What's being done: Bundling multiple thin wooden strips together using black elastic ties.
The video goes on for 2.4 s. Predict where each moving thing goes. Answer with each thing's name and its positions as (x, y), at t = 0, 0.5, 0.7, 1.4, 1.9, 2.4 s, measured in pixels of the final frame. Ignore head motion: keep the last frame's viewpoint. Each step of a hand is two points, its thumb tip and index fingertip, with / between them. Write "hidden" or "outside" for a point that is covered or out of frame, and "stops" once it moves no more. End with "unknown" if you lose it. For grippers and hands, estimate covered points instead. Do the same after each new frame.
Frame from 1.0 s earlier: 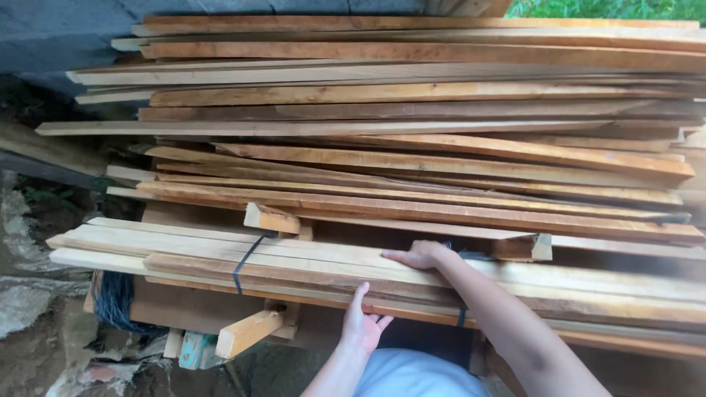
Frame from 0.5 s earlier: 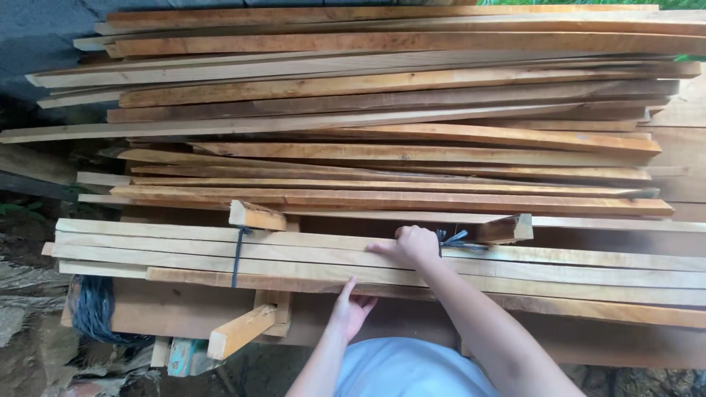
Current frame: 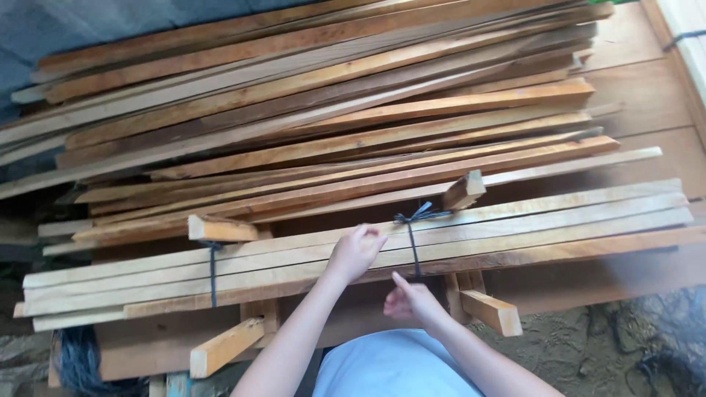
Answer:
tied bundle of pale wooden strips: (359, 257) (363, 254) (360, 255) (359, 259) (352, 257) (344, 246)
left hand: (385, 239)/(378, 235) (406, 227)/(389, 231) (401, 232)/(388, 229) (342, 292)/(335, 251) (342, 289)/(340, 252) (291, 298)/(303, 289)
right hand: (396, 273)/(390, 301) (451, 235)/(423, 253) (449, 235)/(422, 252) (378, 300)/(375, 250) (376, 289)/(370, 241) (363, 217)/(384, 218)

